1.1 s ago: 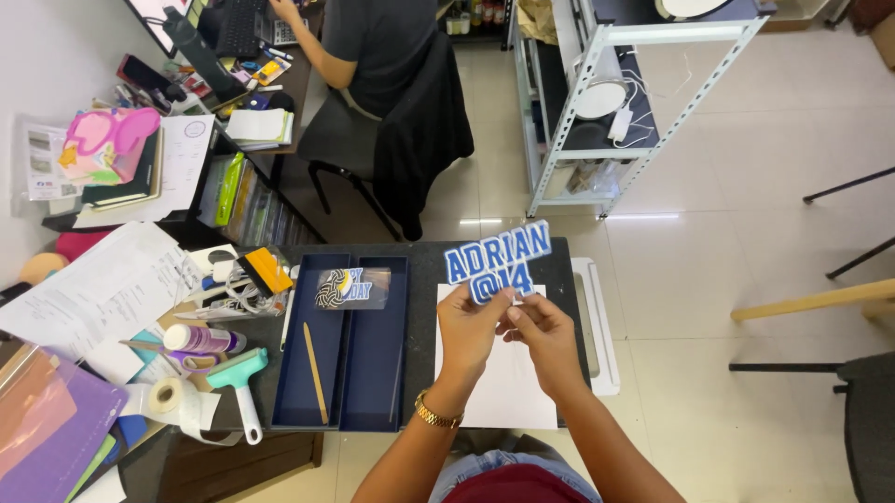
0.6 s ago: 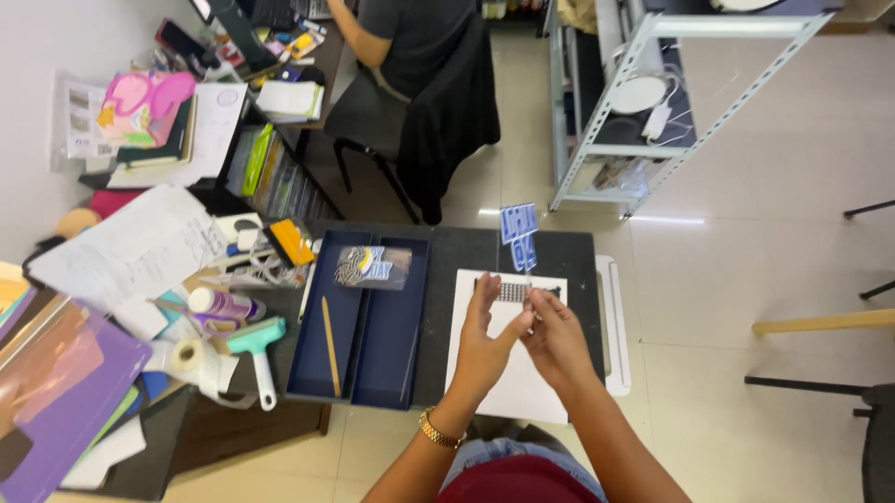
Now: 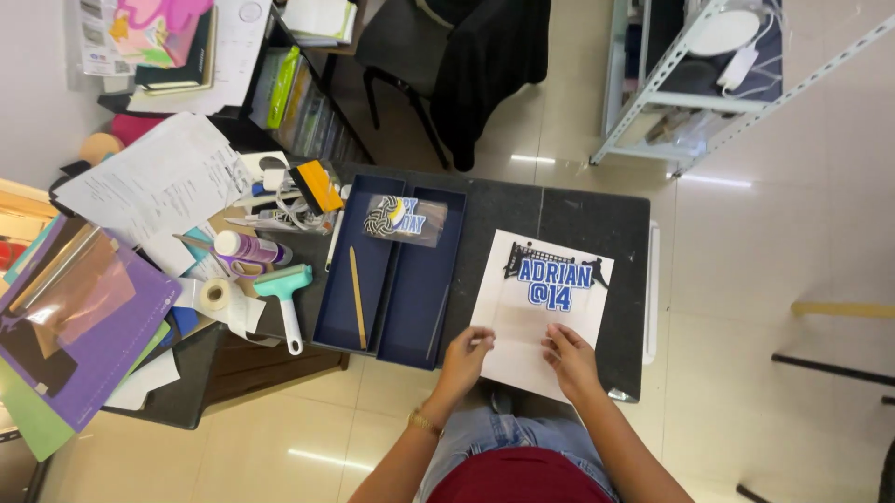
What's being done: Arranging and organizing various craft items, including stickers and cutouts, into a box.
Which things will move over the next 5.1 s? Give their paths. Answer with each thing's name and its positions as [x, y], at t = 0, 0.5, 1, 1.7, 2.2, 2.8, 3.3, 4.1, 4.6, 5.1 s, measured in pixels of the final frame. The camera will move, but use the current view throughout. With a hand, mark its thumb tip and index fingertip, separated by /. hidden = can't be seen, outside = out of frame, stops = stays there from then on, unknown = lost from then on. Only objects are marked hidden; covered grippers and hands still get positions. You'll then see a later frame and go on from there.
blue and white "ADRIAN @14" cake topper: [554, 281] [595, 283] [607, 283] [580, 262] [590, 259] [626, 272] [607, 281] [544, 281] [558, 261] [593, 229]
left hand: [491, 338]/[493, 332] [500, 302]/[492, 302] [495, 336]/[491, 339] [490, 343]/[487, 343] [487, 346]/[485, 340] [496, 348]/[496, 342] [495, 336]/[494, 328] [494, 340]/[490, 333] [492, 345]/[491, 335] [493, 345]/[491, 343]
right hand: [549, 326]/[550, 325] [579, 324]/[577, 324] [591, 325]/[590, 325] [570, 307]/[568, 303] [579, 304]/[579, 301] [610, 317]/[608, 315] [594, 327]/[593, 323] [536, 325]/[536, 322] [548, 305]/[547, 301] [576, 283]/[574, 280]

